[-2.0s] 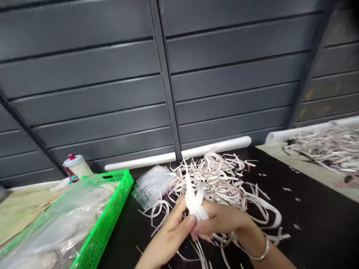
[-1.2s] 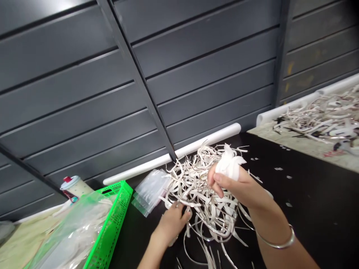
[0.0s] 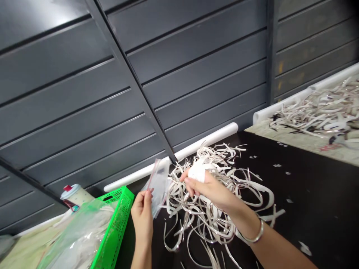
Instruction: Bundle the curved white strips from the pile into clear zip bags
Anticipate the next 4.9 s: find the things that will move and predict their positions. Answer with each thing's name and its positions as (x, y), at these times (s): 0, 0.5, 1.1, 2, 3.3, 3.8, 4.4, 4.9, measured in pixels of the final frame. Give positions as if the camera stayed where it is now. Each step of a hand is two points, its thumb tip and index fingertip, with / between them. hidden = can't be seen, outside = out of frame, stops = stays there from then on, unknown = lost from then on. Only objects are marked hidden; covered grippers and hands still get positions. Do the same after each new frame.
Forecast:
bundle of white curved strips: (198, 171) (185, 190) (184, 200) (178, 207) (181, 215) (177, 221) (173, 227) (167, 220)
clear zip bag: (159, 185) (177, 187) (175, 199) (165, 231) (149, 198) (184, 230) (172, 227) (165, 218)
left hand: (148, 192)/(152, 195) (168, 212)/(172, 212) (173, 218)/(167, 228) (153, 217)/(150, 195) (157, 222)/(158, 213) (205, 249)/(212, 250) (162, 218)/(165, 223) (149, 212)/(151, 210)
right hand: (184, 179)/(181, 184) (167, 203)/(169, 204) (173, 220)/(171, 221) (174, 230)/(176, 233) (162, 229)/(154, 229) unknown

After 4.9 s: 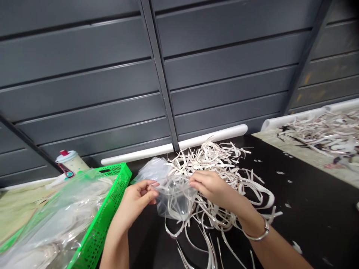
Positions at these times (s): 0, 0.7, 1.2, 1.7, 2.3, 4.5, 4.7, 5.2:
bundle of white curved strips: (177, 199) (168, 202) (164, 201) (167, 196) (179, 199) (86, 201) stops
clear zip bag: (176, 197) (163, 188) (159, 186) (163, 185) (178, 193) (84, 201) stops
left hand: (160, 189)/(160, 187) (130, 175)/(134, 180) (121, 175)/(127, 180) (134, 174)/(140, 180) (157, 173)/(159, 181) unknown
right hand: (191, 182)/(192, 191) (184, 209)/(176, 190) (181, 200)/(182, 205) (187, 186)/(184, 171) (189, 186)/(192, 188) (210, 173)/(209, 175) (213, 170)/(211, 176) (209, 173)/(211, 181)

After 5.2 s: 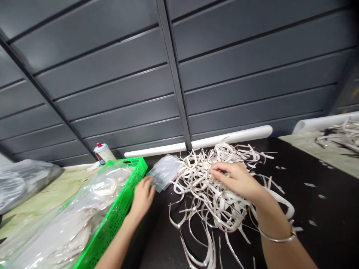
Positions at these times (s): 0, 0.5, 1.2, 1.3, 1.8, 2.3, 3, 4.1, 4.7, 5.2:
bundle of white and silver curved strips: hidden hidden hidden hidden (172, 203) (172, 202) (183, 200) (191, 201) (190, 204) (180, 201)
few loose white curved strips: (199, 250) (199, 250) (188, 229) (190, 208) hidden hidden hidden hidden hidden hidden
left hand: (153, 186)/(154, 180) (176, 196)/(181, 196) (171, 194)/(177, 196) (168, 194)/(175, 195) (170, 194)/(173, 199) (169, 193)/(170, 196) (179, 208)/(183, 208) (189, 217)/(191, 229) (188, 221)/(195, 235) (185, 216)/(189, 232)

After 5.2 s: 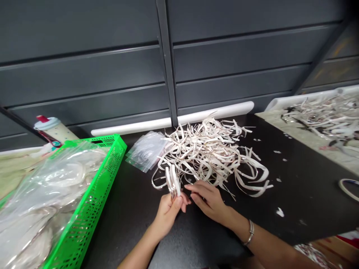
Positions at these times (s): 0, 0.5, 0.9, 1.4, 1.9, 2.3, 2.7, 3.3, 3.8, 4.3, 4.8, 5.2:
bundle of white and silver curved strips: (173, 182) (163, 185) (160, 181) (161, 182) (169, 186) (170, 189) (167, 189) (157, 185) (149, 179) (151, 178) (179, 159) (186, 156)
left hand: (182, 197)/(186, 211) (163, 180)/(167, 190) (163, 187)/(173, 193) (168, 193)/(179, 191) (176, 197)/(185, 192) (179, 203)/(189, 196) (176, 202)/(188, 199) (167, 194)/(177, 196) (151, 180)/(161, 178) (153, 180)/(163, 178) (180, 163)/(191, 164) (196, 168)/(203, 167)
right hand: (193, 193)/(185, 188) (208, 175)/(203, 177) (203, 179)/(200, 181) (198, 190)/(195, 190) (193, 188)/(192, 189) (189, 195)/(190, 197) (184, 204)/(184, 201) (187, 198)/(186, 199) (175, 175)/(177, 174) (178, 172)/(178, 180) (193, 172)/(189, 182) (195, 179)/(190, 175)

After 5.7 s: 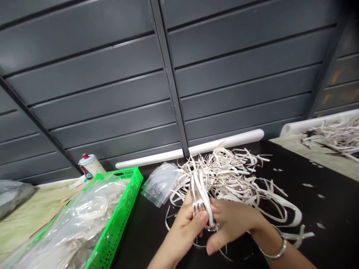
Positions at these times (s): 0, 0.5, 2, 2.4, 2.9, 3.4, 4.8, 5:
bundle of white and silver curved strips: (201, 197) (238, 180) (223, 177) (221, 178) (222, 174) (209, 174) (202, 187) (203, 186)
clear zip bag: hidden hidden (156, 185) (153, 187) (172, 169) (188, 181) (203, 216) (203, 221)
left hand: (208, 212)/(219, 210) (171, 183)/(171, 182) (163, 193)/(162, 190) (159, 194)/(159, 195) (172, 185)/(173, 189) (198, 205)/(198, 210) (191, 204)/(192, 219) (189, 204)/(186, 223)
right hand: (207, 257)/(207, 246) (227, 208)/(225, 220) (209, 196)/(210, 206) (206, 196)/(207, 207) (205, 173)/(202, 175) (195, 180)/(202, 183) (194, 215)/(200, 214) (197, 211)/(202, 211)

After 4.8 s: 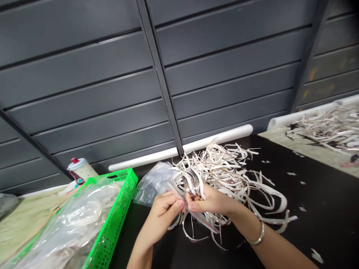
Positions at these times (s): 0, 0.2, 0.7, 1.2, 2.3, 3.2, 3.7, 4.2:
bundle of white and silver curved strips: (194, 183) (196, 182) (195, 180) (202, 172) (211, 161) (215, 203) (206, 207) hidden
clear zip bag: (196, 211) (196, 215) (188, 210) (188, 213) (190, 223) (183, 191) (187, 198) (185, 213)
left hand: (185, 201)/(186, 215) (182, 200)/(180, 219) (169, 193)/(173, 184) (174, 195)/(174, 194) (171, 203)/(174, 199) (174, 203)/(176, 199) (195, 212)/(198, 200) (190, 208)/(194, 205)
right hand: (187, 211)/(193, 209) (190, 207)/(195, 206) (189, 206)/(196, 207) (185, 192)/(184, 187) (197, 171)/(197, 172) (182, 213)/(175, 215) (178, 208)/(172, 204) unknown

